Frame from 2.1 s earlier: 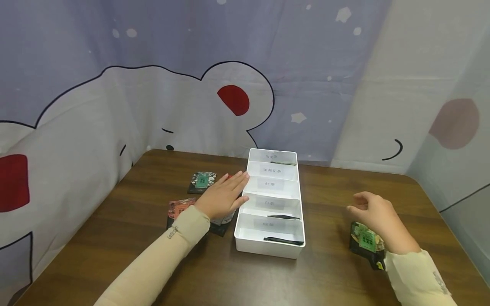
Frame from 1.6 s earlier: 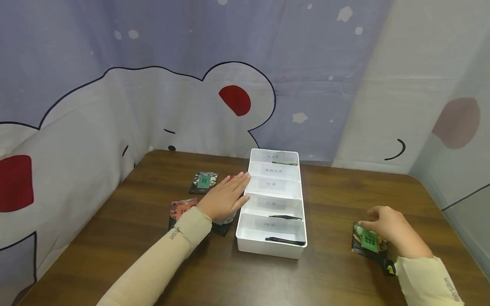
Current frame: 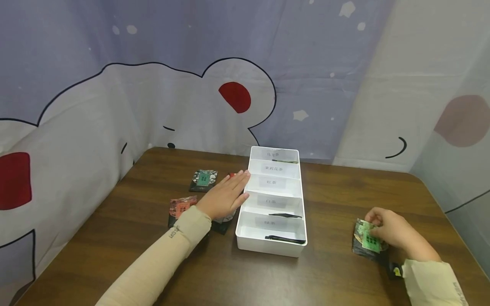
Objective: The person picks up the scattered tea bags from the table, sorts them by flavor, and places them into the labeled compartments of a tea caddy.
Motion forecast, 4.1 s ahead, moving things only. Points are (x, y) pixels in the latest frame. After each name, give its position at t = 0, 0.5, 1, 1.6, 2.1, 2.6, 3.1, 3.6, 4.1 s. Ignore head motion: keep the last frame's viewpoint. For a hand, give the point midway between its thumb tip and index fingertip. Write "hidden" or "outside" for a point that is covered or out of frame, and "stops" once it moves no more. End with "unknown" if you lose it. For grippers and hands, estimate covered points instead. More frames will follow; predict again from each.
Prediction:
light green tea bag: (370, 239) (363, 235) (353, 229) (343, 211) (344, 208) (338, 200) (328, 181) (313, 161) (305, 149)
right hand: (363, 225) (361, 216) (355, 217) (352, 206) (347, 196) (345, 190) (340, 176) (324, 159) (315, 147)

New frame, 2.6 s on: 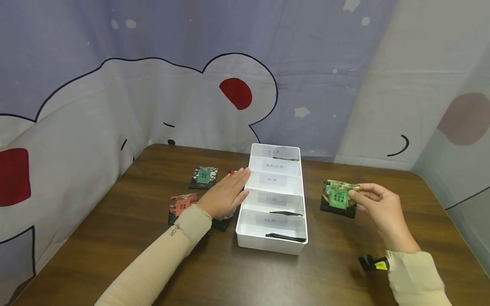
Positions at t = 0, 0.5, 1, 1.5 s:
light green tea bag: (339, 198) (330, 179) (315, 159) (306, 146)
right hand: (347, 188) (342, 174) (326, 157) (316, 144)

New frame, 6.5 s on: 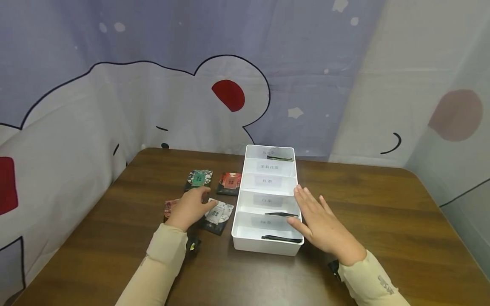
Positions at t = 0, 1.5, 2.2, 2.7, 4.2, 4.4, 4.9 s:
white tea bag: (217, 215) (216, 211) (216, 203) (216, 194) (255, 187) (262, 191) (274, 208)
left hand: (212, 195) (205, 199) (205, 191) (204, 183) (238, 182) (245, 187) (255, 204)

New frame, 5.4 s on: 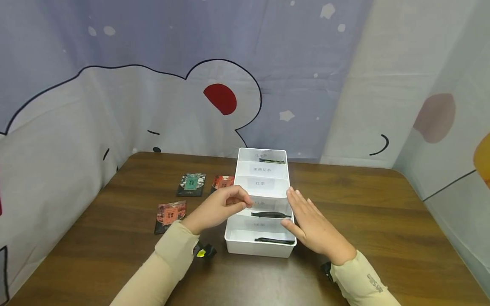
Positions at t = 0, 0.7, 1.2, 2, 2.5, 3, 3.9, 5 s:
red tea bag: (170, 217) (170, 217) (170, 217) (173, 215) (174, 216) (178, 213) (189, 201) (211, 179)
left hand: (246, 204) (197, 179) (180, 190) (169, 208) (167, 208) (170, 202) (182, 188) (196, 171)

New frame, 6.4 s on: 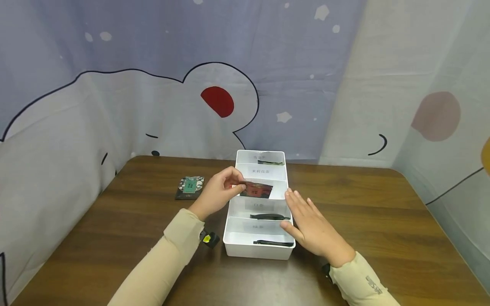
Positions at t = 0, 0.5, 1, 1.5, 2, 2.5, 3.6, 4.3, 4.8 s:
teal floral tea bag: (190, 187) (190, 187) (190, 187) (190, 187) (190, 187) (190, 187) (190, 188) (190, 184) (197, 174)
left hand: (242, 184) (245, 193) (240, 190) (212, 167) (182, 165) (179, 175) (181, 181) (177, 176) (185, 167)

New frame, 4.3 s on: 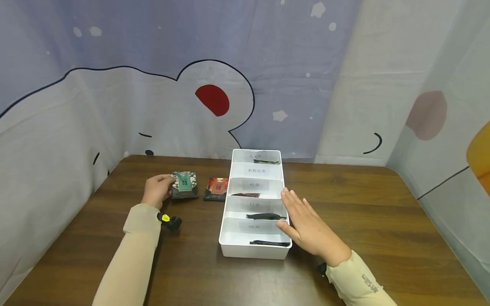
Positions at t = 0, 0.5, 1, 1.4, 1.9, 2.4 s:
teal floral tea bag: (185, 184) (192, 174) (203, 165) (215, 157) (231, 154) (241, 162)
left hand: (172, 176) (180, 167) (190, 159) (200, 153) (217, 151) (226, 161)

